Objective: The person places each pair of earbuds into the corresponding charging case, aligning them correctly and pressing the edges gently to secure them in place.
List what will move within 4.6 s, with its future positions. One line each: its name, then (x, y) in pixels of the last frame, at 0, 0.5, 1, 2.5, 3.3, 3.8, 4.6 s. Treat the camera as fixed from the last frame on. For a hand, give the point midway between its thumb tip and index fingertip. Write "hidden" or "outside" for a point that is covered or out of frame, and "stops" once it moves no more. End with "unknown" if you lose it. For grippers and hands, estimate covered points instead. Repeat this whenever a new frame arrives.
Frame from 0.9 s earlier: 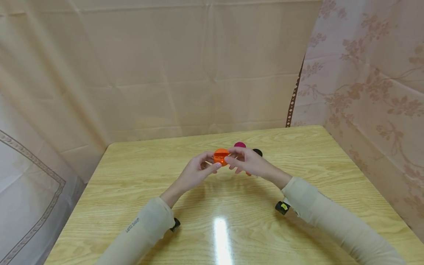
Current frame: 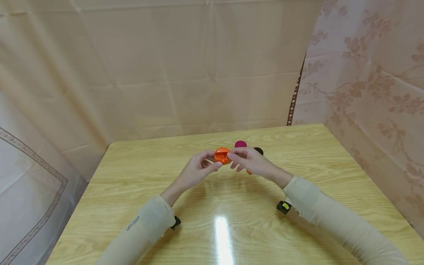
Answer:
right hand: (227, 156) (228, 156) (227, 156) (227, 160) (241, 158) (256, 167) (257, 171)

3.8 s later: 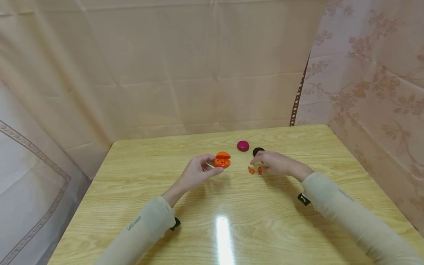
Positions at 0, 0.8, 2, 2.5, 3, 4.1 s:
orange charging case: (223, 160) (224, 163) (226, 163) stops
orange earbud: (260, 171) (260, 172) (261, 172) (254, 167) (251, 164) (246, 159)
left hand: (222, 167) (224, 169) (227, 169) (232, 169) (230, 169) (228, 169)
right hand: (258, 167) (259, 171) (262, 173) (257, 168) (251, 166) (246, 162)

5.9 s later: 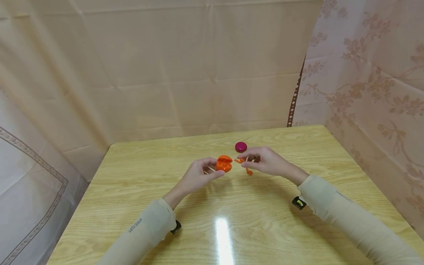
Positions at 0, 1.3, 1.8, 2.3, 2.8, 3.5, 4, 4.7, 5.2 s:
orange earbud: (239, 160) (230, 161) (229, 161) (230, 162) hidden hidden hidden hidden hidden
right hand: (240, 163) (231, 163) (230, 163) (230, 164) (227, 164) (228, 164) (228, 164) (229, 162) (229, 159)

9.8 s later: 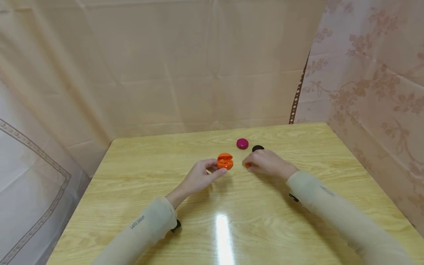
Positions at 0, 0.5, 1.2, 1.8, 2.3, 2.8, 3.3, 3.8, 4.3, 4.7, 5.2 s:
orange earbud: (248, 166) (248, 166) (249, 167) (249, 166) (249, 166) (247, 166) (246, 166) (244, 166) (240, 166) (239, 166) (235, 162)
right hand: (248, 170) (249, 171) (250, 171) (249, 171) (249, 169) (248, 167) (245, 165) (244, 167) (240, 168) (239, 168) (236, 163)

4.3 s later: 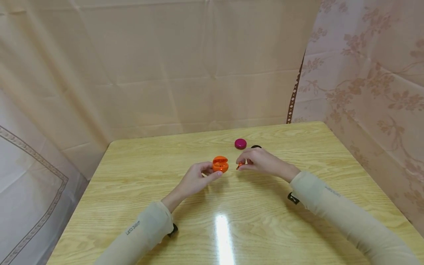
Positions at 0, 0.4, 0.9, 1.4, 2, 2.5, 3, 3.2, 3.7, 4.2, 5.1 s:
orange earbud: (239, 166) (237, 166) (233, 162) (230, 159) (229, 161) stops
right hand: (239, 168) (237, 168) (234, 163) (230, 162) (229, 163) stops

